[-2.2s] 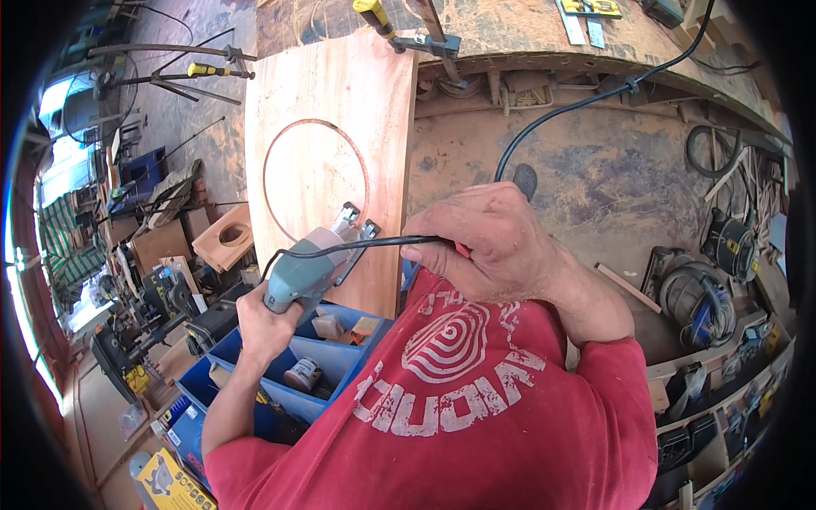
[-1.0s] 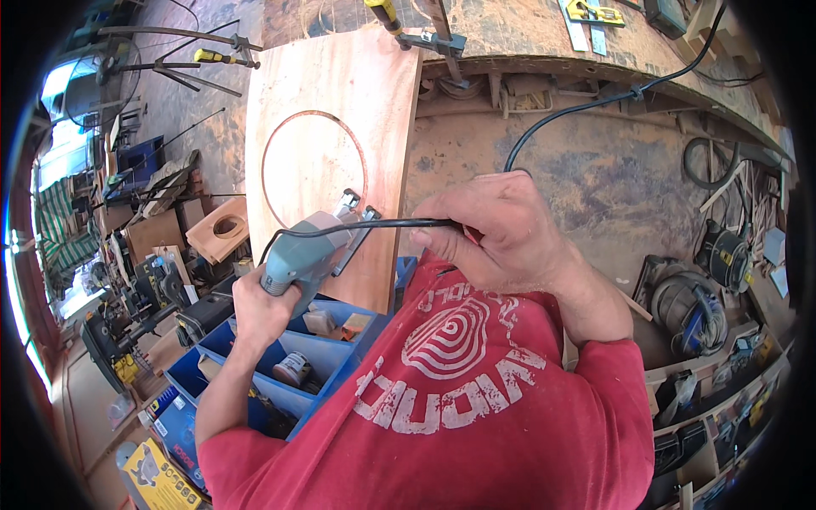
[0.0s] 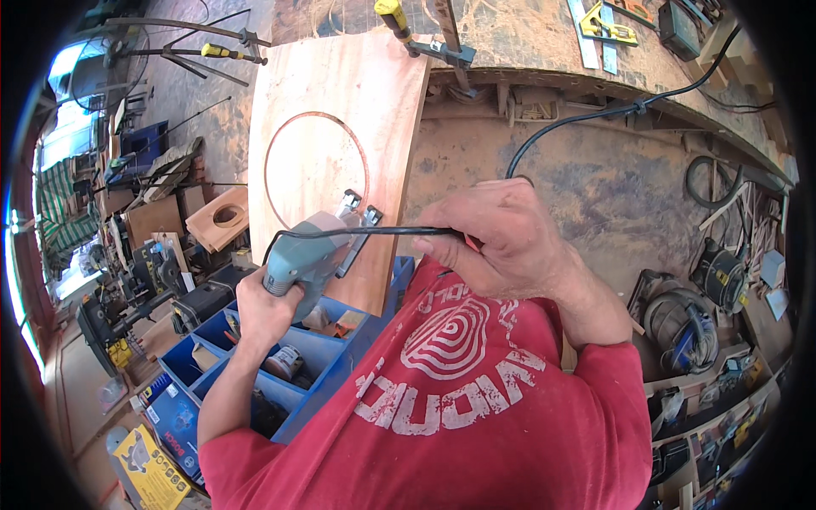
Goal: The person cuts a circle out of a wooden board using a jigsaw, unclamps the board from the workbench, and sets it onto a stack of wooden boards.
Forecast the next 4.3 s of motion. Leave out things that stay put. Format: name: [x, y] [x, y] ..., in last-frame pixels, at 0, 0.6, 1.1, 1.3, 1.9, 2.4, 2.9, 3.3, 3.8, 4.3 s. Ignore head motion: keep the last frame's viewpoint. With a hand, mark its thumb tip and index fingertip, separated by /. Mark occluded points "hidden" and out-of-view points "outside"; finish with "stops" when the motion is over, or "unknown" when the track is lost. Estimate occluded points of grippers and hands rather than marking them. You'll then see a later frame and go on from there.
teal corded jigsaw: [307, 252] [312, 257] [313, 260] [314, 260] [319, 259] [322, 258] [322, 256] [324, 254] [331, 290] [333, 291]
left hand: [298, 285]/[288, 278] [301, 289]/[294, 284] [303, 289]/[297, 287] [305, 288]/[299, 290] [312, 283]/[307, 288] [318, 280]/[313, 285] [318, 273]/[315, 281] [324, 270]/[320, 274] [326, 259]/[320, 268] [316, 254]/[315, 257]
right hand: [424, 247]/[426, 232] [432, 237]/[434, 221] [434, 235]/[441, 215] [435, 233]/[442, 214] [439, 223]/[441, 208] [437, 221]/[447, 206] [426, 217]/[426, 199] [364, 209]/[359, 193] [285, 265]/[272, 251] [288, 266]/[279, 254]

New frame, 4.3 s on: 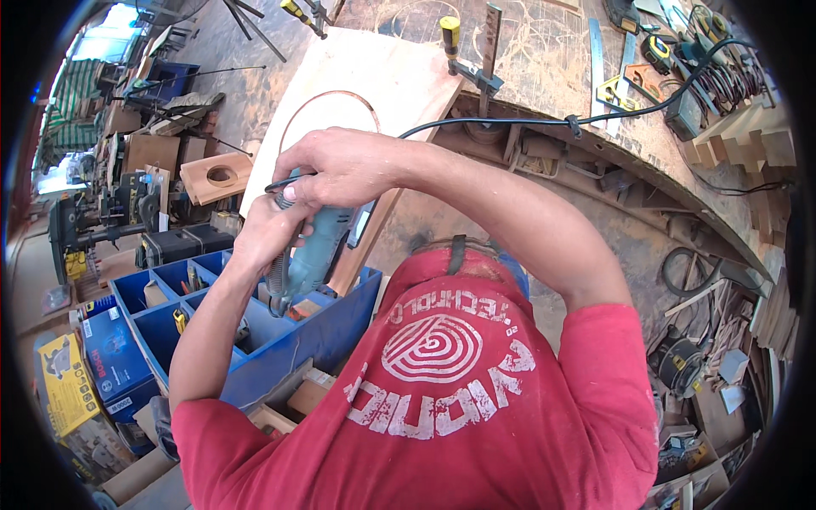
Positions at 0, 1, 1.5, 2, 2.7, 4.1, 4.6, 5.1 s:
teal corded jigsaw: [319, 240] [320, 221] [323, 220] [317, 217] [317, 213] [319, 210] [322, 208] [325, 203]
left hand: [314, 203]/[310, 209] [286, 278]/[298, 259] [264, 168]/[255, 163] [276, 169]/[272, 163] stops
right hand: [293, 194]/[286, 186] [305, 218]/[357, 192] [317, 200]/[346, 198] [311, 198]/[329, 204] [311, 200]/[331, 205] [311, 190]/[330, 200] [312, 190]/[335, 197] [317, 187]/[337, 193]

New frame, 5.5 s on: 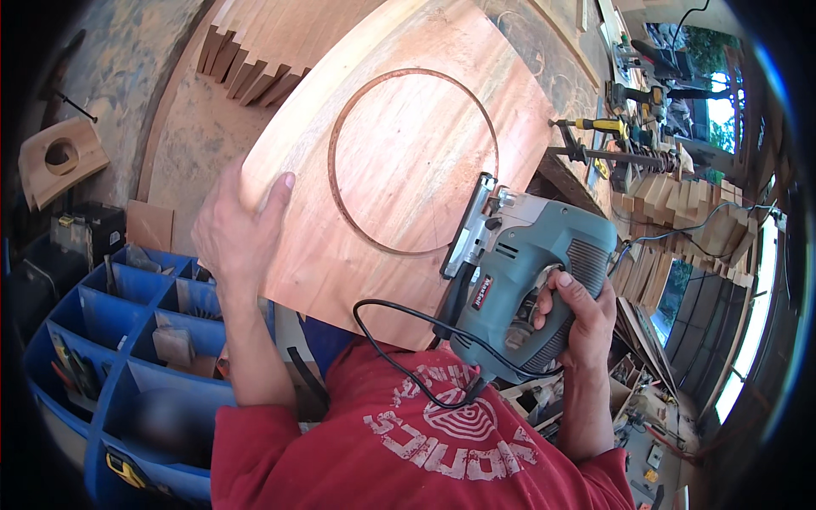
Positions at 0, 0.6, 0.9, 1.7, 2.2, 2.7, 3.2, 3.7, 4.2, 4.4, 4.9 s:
teal corded jigsaw: [530, 274] [534, 271] [536, 267] [547, 254] [545, 252] [550, 243] [551, 239] [548, 233] [553, 237] [554, 233] [551, 225]
left hand: [286, 178]/[245, 160] [287, 178]/[244, 160] [287, 177]/[243, 162] [293, 175]/[244, 156] [287, 175]/[240, 159] [290, 174]/[243, 157] [178, 261]/[169, 238] [237, 281]/[259, 216] [239, 284]/[255, 222] [246, 293]/[258, 226] [252, 294]/[264, 228]
right hand: [561, 272]/[559, 269] [566, 266]/[563, 264] [567, 264]/[564, 261] [576, 253]/[572, 252] [573, 247]/[571, 234] [577, 238]/[574, 224] [580, 228]/[575, 218] [574, 229]/[571, 208] [576, 227]/[570, 209] [580, 223]/[572, 208] [573, 219]/[570, 200]

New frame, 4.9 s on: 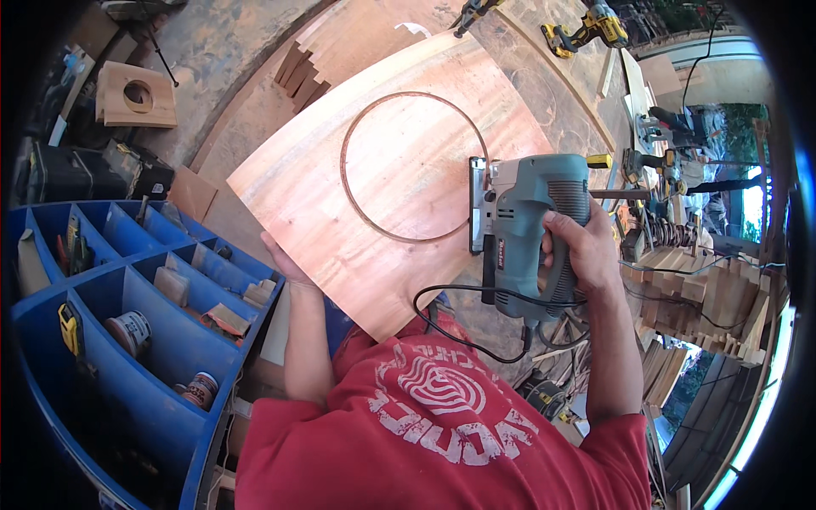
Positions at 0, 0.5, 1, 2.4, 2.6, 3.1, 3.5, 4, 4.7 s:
teal corded jigsaw: [529, 223] [529, 222] [529, 220] [527, 210] [528, 209] [528, 209] [529, 205] [528, 185] [533, 186]
round wooden disc: [413, 166] [413, 166] [413, 166] [413, 166] [413, 166] [413, 166] [413, 166] [400, 187] [392, 201]
right hand: [549, 215]/[550, 204] [549, 207]/[552, 204] [548, 206]/[551, 200] [548, 200]/[550, 187] [550, 198]/[551, 185] [550, 198]/[550, 184] [552, 196]/[550, 180] [551, 180]/[550, 162] [540, 176]/[537, 138]

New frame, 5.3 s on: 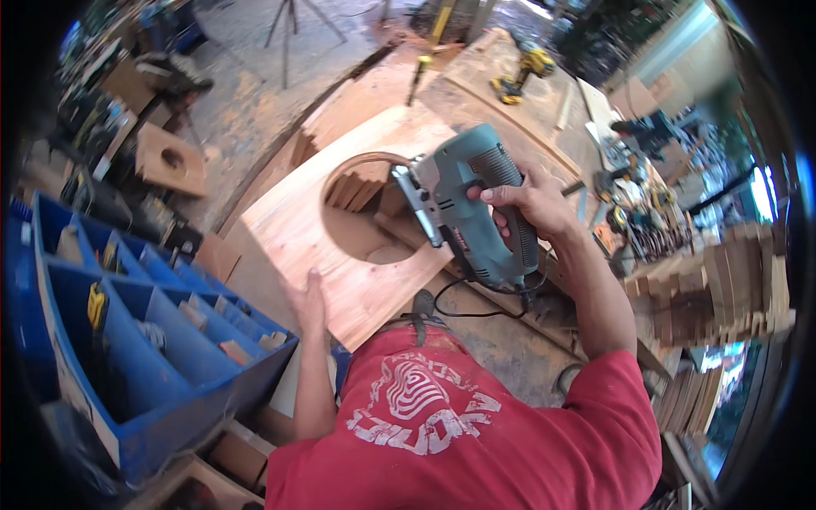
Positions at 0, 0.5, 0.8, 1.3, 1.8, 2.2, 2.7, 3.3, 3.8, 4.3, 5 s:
teal corded jigsaw: [472, 204] [671, 226] [635, 219] [591, 219] [576, 235] [579, 241] [571, 239] [577, 231] stops
bar clamp with yellow handle: [527, 189] [527, 189] [527, 189] [527, 189] [527, 189] [527, 189] [527, 189] [527, 189] [527, 189] [524, 192] [509, 200]
left hand: [313, 272]/[278, 266] [302, 272]/[270, 269] [282, 275]/[257, 274] [282, 277]/[249, 279] [438, 225]/[421, 210] [405, 291]/[400, 264] [450, 294]/[451, 272] [524, 208]/[512, 174] [416, 199]/[394, 183] [314, 305]/[303, 301] [309, 303]/[325, 295]
right hand: [485, 199]/[478, 176] [687, 248]/[698, 218] [635, 236]/[659, 211] [585, 243]/[598, 217] [554, 259]/[562, 226] [559, 264]/[567, 226] [549, 260]/[565, 230] [563, 197]/[563, 176] [560, 226]/[581, 196] [510, 170]/[535, 167] [535, 154]/[529, 160]

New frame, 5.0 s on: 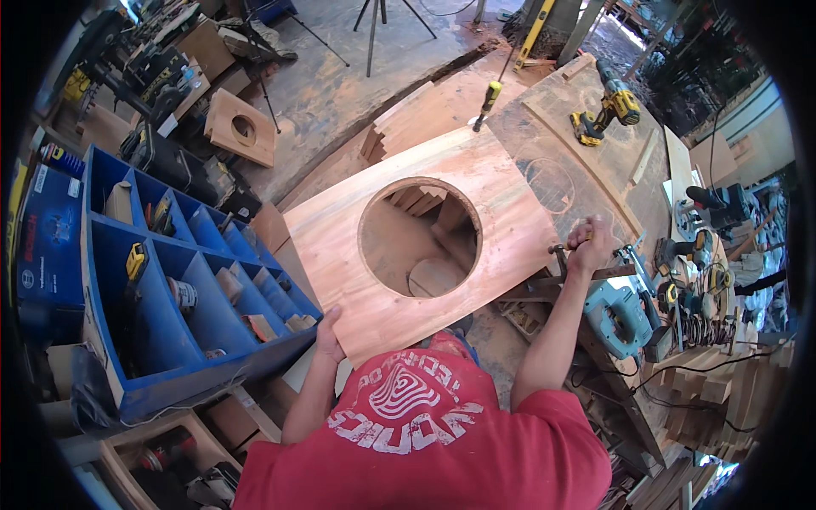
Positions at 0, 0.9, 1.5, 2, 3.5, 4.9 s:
bar clamp with yellow handle: [565, 261] [567, 255] [578, 265] [568, 268] [547, 268] [546, 281]
left hand: [338, 306]/[357, 301] [331, 299]/[340, 294] [328, 297]/[342, 294] [328, 296]/[337, 293] [516, 258]/[526, 227] [449, 302]/[418, 299]
right hand: [604, 220]/[597, 225] [585, 214]/[579, 218] [583, 226]/[599, 230] [532, 288]/[569, 275] [536, 271]/[541, 268] [531, 277]/[545, 269]

